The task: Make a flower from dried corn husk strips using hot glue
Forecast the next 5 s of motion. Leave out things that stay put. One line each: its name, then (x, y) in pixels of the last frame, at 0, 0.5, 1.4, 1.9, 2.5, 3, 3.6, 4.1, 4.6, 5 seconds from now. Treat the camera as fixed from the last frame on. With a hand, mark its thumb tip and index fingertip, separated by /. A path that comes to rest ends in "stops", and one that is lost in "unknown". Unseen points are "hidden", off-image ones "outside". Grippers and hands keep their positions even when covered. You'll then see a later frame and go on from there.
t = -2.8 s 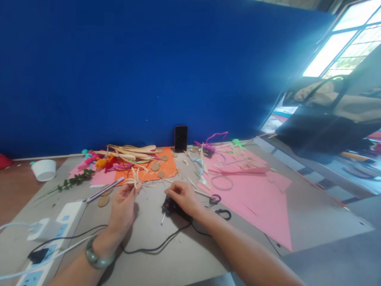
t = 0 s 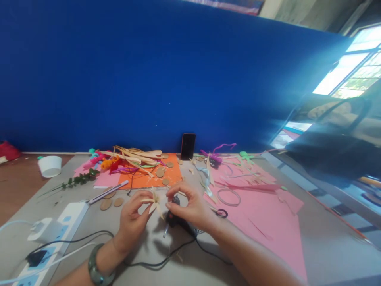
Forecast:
left hand: (153, 205)/(154, 205) (153, 205)/(156, 205) (155, 206)/(157, 208) (156, 209)/(159, 213) (157, 206)/(159, 207) (155, 206)/(159, 206) (155, 206)/(159, 210) (157, 207)/(159, 213) stops
right hand: (169, 202)/(170, 200) (163, 208)/(169, 206) (162, 206)/(164, 206) (164, 205)/(165, 209) stops

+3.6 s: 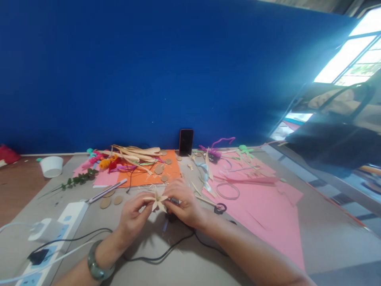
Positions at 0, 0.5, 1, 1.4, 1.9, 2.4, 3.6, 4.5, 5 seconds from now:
left hand: (153, 203)/(156, 207) (154, 204)/(157, 209) (154, 203)/(156, 209) (155, 204)/(156, 210) (153, 206)/(157, 210) (152, 207)/(157, 210) (154, 208)/(156, 207) (150, 201)/(151, 200) (152, 200)/(153, 204)
right hand: (162, 200)/(161, 202) (162, 200)/(161, 203) (161, 201)/(161, 203) (161, 201)/(162, 204) (162, 201)/(163, 205) (162, 202)/(164, 207) (164, 200)/(164, 201) (168, 188)/(169, 198) (170, 189)/(169, 182)

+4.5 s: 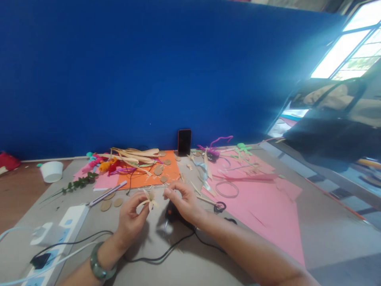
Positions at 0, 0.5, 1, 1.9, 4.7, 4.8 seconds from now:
corn husk flower: (151, 201) (153, 199) (164, 208) (157, 205) (150, 202) (151, 201)
left hand: (149, 202)/(150, 201) (151, 200)/(153, 205) (159, 210)/(163, 213) (152, 206)/(156, 207) (148, 202)/(148, 203) (148, 202)/(148, 202)
right hand: (166, 189)/(167, 198) (168, 189)/(167, 182) (163, 198)/(166, 201) (162, 198)/(168, 199) unknown

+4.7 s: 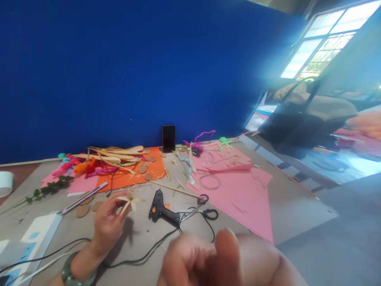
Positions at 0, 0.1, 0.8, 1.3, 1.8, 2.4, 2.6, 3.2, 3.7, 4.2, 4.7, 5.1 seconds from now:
corn husk flower: (131, 201) (132, 200) (135, 200) (134, 202) (134, 202) (135, 203) (135, 202) (134, 199) (134, 194) stops

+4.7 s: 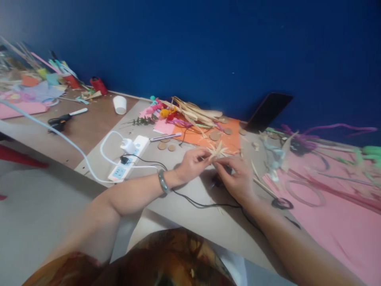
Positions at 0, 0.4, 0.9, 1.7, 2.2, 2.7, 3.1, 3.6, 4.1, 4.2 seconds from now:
corn husk flower: (217, 153) (216, 155) (214, 156) (216, 153) (215, 157) (212, 154) (220, 165) (220, 168) (219, 168) (216, 163)
left hand: (217, 158)/(214, 163) (218, 161)/(213, 166) (216, 161)/(211, 164) (218, 161)/(214, 165) (218, 162)/(214, 166) (214, 159)/(210, 163) (217, 167)/(214, 171) (217, 169)/(214, 172) (216, 170)/(214, 172) (215, 167)/(212, 167)
right hand: (215, 163)/(215, 166) (216, 163)/(216, 168) (215, 163)/(215, 167) (216, 164)/(214, 168) (217, 165)/(215, 169) (270, 157)/(263, 157) outside outside (292, 160)/(291, 163) (276, 157)/(278, 158)

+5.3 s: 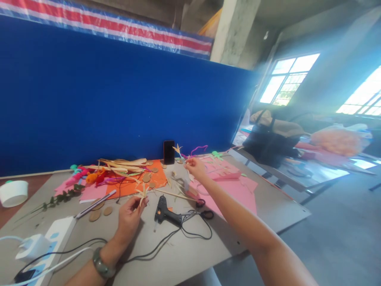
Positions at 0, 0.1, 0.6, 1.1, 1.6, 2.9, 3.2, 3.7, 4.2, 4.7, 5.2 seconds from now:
corn husk flower: (143, 195) (143, 194) (144, 177) (142, 173) (151, 177) (161, 168) (160, 167) (156, 171) (157, 171) stops
husk flower with light blue wrapped stem: (182, 158) (182, 155) (153, 156) (146, 168) (151, 167) (156, 175) stops
left hand: (147, 200)/(146, 202) (146, 200)/(146, 200) (149, 183)/(147, 183) (145, 181)/(145, 179) (150, 184)/(150, 186) (155, 182)/(152, 181) (153, 181)/(152, 181) (154, 181)/(153, 181) (153, 183)/(155, 181) (155, 183)/(156, 184) (154, 183)/(154, 188)
right hand: (185, 165)/(185, 164) (183, 164)/(184, 163) (159, 174)/(161, 175) (145, 184)/(148, 187) (152, 181)/(157, 179) (161, 171)/(164, 175) (160, 171)/(163, 174) (155, 176)/(159, 179) (155, 176)/(159, 176) (160, 173)/(158, 179) (158, 178)/(157, 178)

